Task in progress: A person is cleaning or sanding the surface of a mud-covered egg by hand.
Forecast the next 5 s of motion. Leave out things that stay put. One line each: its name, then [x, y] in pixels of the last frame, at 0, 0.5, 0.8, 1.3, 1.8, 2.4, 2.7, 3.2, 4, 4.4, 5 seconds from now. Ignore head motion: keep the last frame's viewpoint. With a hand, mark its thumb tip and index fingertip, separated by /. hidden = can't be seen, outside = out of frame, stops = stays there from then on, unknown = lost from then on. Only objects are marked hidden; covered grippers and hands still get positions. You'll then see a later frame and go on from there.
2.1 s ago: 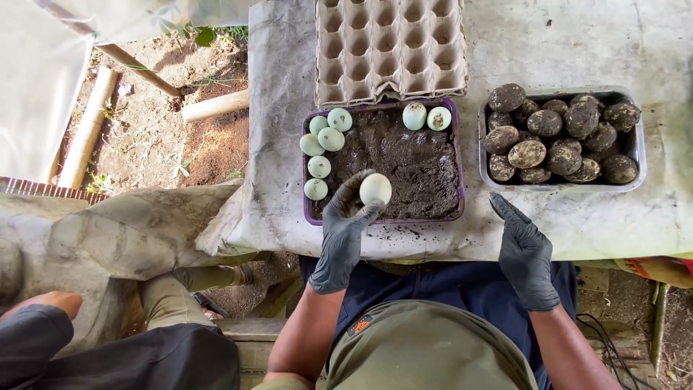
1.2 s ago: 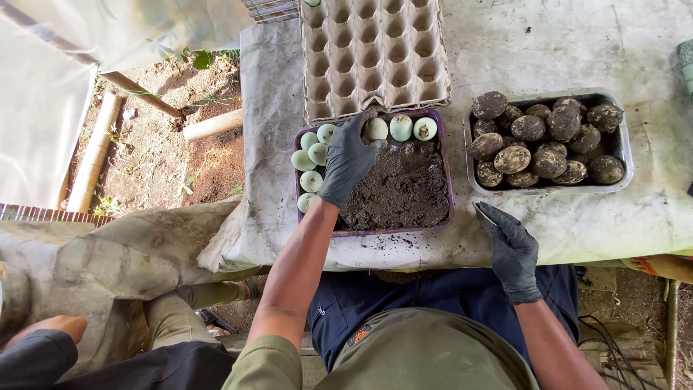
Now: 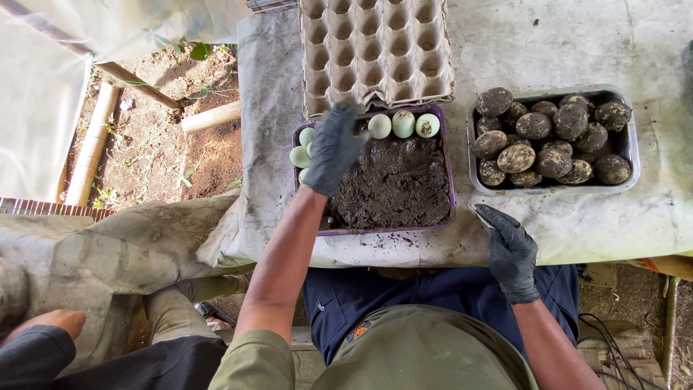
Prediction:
pale green duck egg: [313, 149] [320, 149] [321, 150] [313, 142] [352, 195] [354, 217] [352, 220] [354, 229] [376, 225] [380, 230] [387, 234]
small piece of sandpaper: [483, 219] [483, 219] [483, 219] [486, 218] [487, 217] [485, 217] [484, 217] [484, 216] [441, 238] [389, 249] [392, 256]
left hand: [376, 132]/[368, 108] [328, 161]/[320, 136] [325, 162]/[319, 140] [314, 141]/[310, 117] [350, 193]/[354, 170] [388, 215]/[374, 201] [384, 216]/[372, 207] [367, 204]/[374, 206] [369, 196]/[398, 203] [380, 205]/[397, 205] [388, 209]/[411, 211]
right hand: [492, 221]/[479, 205] [489, 224]/[480, 207] [487, 221]/[479, 207] [492, 223]/[480, 208] [488, 221]/[484, 205] [485, 219]/[479, 206] [485, 219]/[478, 206] [485, 218]/[478, 204] [445, 236]/[431, 224] [393, 246]/[388, 242] [412, 271]/[388, 254]

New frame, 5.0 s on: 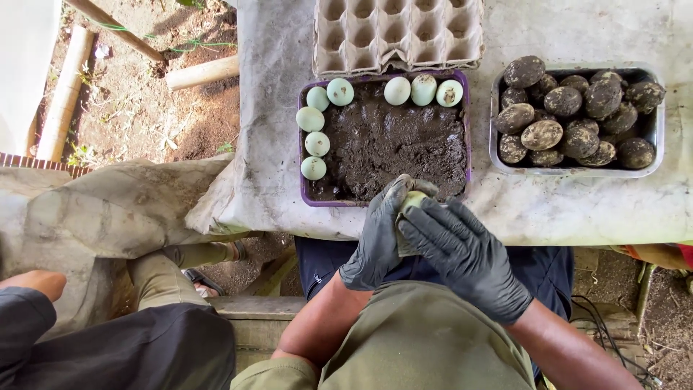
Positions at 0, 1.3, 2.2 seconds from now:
pale green duck egg: [413, 207] [421, 207] [433, 213]
small piece of sandpaper: [409, 231] [438, 201] [434, 224]
left hand: [408, 181]/[432, 184] [420, 193]/[430, 176] [445, 249]/[439, 181]
right hand: [429, 247]/[405, 229] [437, 244]/[431, 199] [463, 250]/[433, 233]

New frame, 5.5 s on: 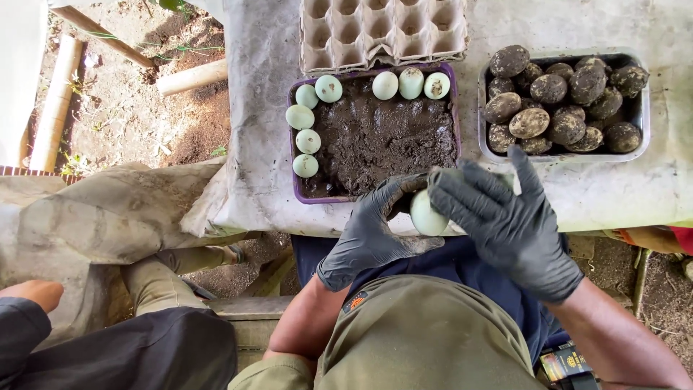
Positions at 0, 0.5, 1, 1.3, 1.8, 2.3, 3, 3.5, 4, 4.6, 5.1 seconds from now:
pale green duck egg: [429, 212] [422, 206] [424, 206] [427, 209] [422, 204] [423, 205] [421, 214] [418, 211] [422, 211] [415, 207] [420, 210]
small piece of sandpaper: [442, 184] [443, 182] [442, 182] [442, 181] [441, 179] [444, 177] [436, 197] [427, 212] [422, 213] [432, 194] [426, 201]
left hand: [438, 245]/[427, 181] [437, 234]/[424, 176] [439, 234]/[423, 171] [441, 237]/[428, 178] [441, 232]/[426, 172] [440, 236]/[419, 165] [435, 247]/[426, 184] [436, 241]/[426, 184] [435, 247]/[426, 186] [426, 245]/[419, 179] [436, 247]/[423, 183]
right hand: [461, 223]/[424, 209] [465, 214]/[428, 202] [468, 217]/[427, 201] [472, 206]/[431, 190] [505, 173]/[480, 147] [471, 211]/[432, 185] [467, 217]/[423, 204] [458, 236]/[414, 223] [458, 230]/[417, 220] [458, 219]/[426, 212] [457, 233]/[415, 223]

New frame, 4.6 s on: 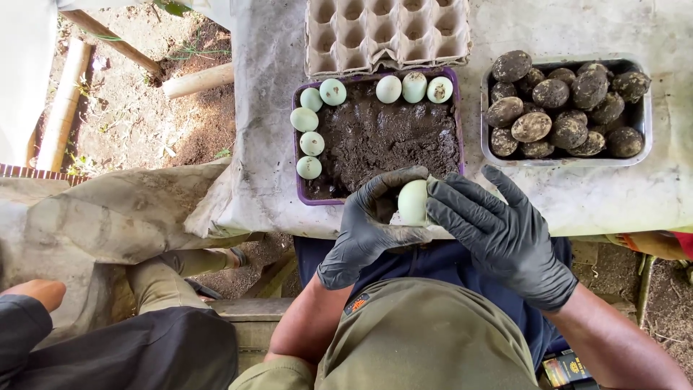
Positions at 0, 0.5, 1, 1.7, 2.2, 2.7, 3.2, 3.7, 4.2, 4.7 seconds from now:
small piece of sandpaper: [434, 192] [428, 199] [414, 227] [429, 199] [437, 174] [435, 174] [425, 184] [409, 216] [407, 221] [434, 207]
left hand: [428, 242]/[421, 176] [437, 244]/[426, 180] [441, 245]/[427, 184] [442, 246]/[428, 180] [438, 237]/[428, 171] [406, 207]/[427, 182] [396, 177]/[418, 190] [398, 171]/[426, 182] [411, 177]/[429, 188] [409, 185]/[421, 183]
right hand: [460, 217]/[428, 209] [459, 231]/[417, 220] [449, 243]/[412, 233] [465, 229]/[423, 216] [475, 213]/[429, 201] [475, 217]/[426, 197] [456, 218]/[416, 203] [442, 230]/[411, 220] [449, 234]/[409, 224] [468, 211]/[430, 185]

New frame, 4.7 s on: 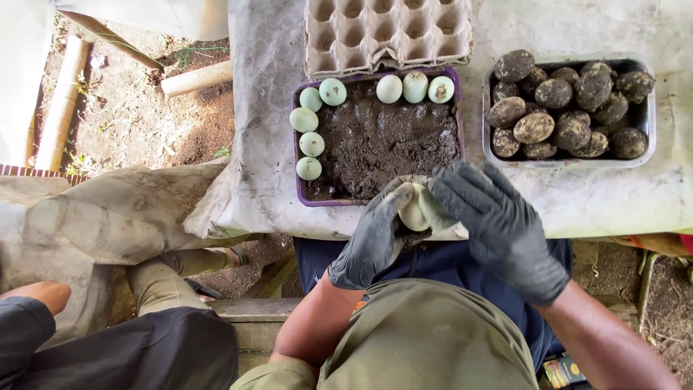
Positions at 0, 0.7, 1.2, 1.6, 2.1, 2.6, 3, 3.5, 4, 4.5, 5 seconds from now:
small piece of sandpaper: [435, 210] [414, 234] [414, 220] [421, 206] [408, 229] [408, 220] [415, 216] [413, 214] [421, 203] [422, 199] [404, 214]
left hand: [409, 188]/[422, 185] [406, 181]/[420, 179] [413, 189]/[422, 183] [410, 183]/[421, 168] [406, 173]/[421, 155] [410, 185]/[424, 188] [420, 177]/[430, 177] [416, 173]/[428, 173] [413, 180]/[421, 178] [417, 188]/[418, 179] [410, 182]/[414, 180]
right hand: [469, 214]/[431, 188] [453, 226]/[413, 206] [444, 229]/[420, 206] [454, 223]/[422, 200] [447, 245]/[417, 219] [432, 243]/[412, 217] [422, 259]/[411, 216] [425, 247]/[411, 215] [450, 222]/[419, 201] [454, 218]/[424, 194] [442, 237]/[411, 216]

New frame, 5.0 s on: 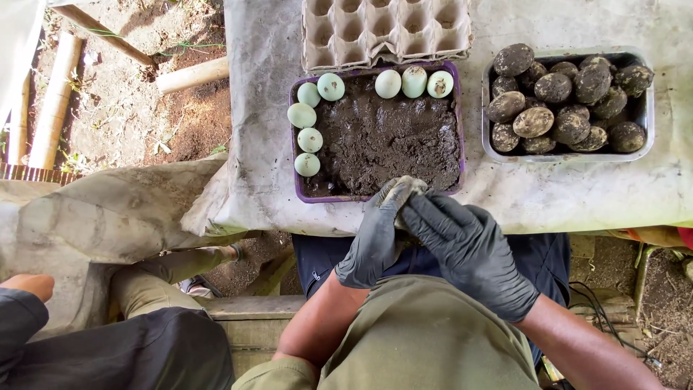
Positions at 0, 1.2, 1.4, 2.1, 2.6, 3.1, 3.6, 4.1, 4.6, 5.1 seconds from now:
pale green duck egg: [409, 203] [406, 202] [409, 207] [409, 209] [409, 224] [398, 238] [410, 240] [410, 246] [410, 244] [402, 207]
small piece of sandpaper: [405, 212] [395, 218] [405, 218] [403, 220] [422, 207] [393, 240] [418, 231] [418, 233] [421, 223] [401, 218]
left hand: [411, 181]/[414, 179] [393, 179]/[413, 178] [401, 183]/[415, 180] [402, 183]/[420, 174] [403, 199]/[417, 198] [396, 217]/[410, 216] [405, 219]/[412, 210] [406, 225]/[413, 221] [397, 214]/[412, 217] [391, 178]/[415, 184]
right hand: [442, 235]/[411, 214] [430, 241]/[401, 215] [437, 239]/[409, 209] [444, 247]/[406, 216] [446, 249]/[412, 216] [433, 268]/[394, 240] [446, 263]/[415, 228] [442, 267]/[408, 236] [439, 267]/[410, 240] [428, 244]/[400, 215]

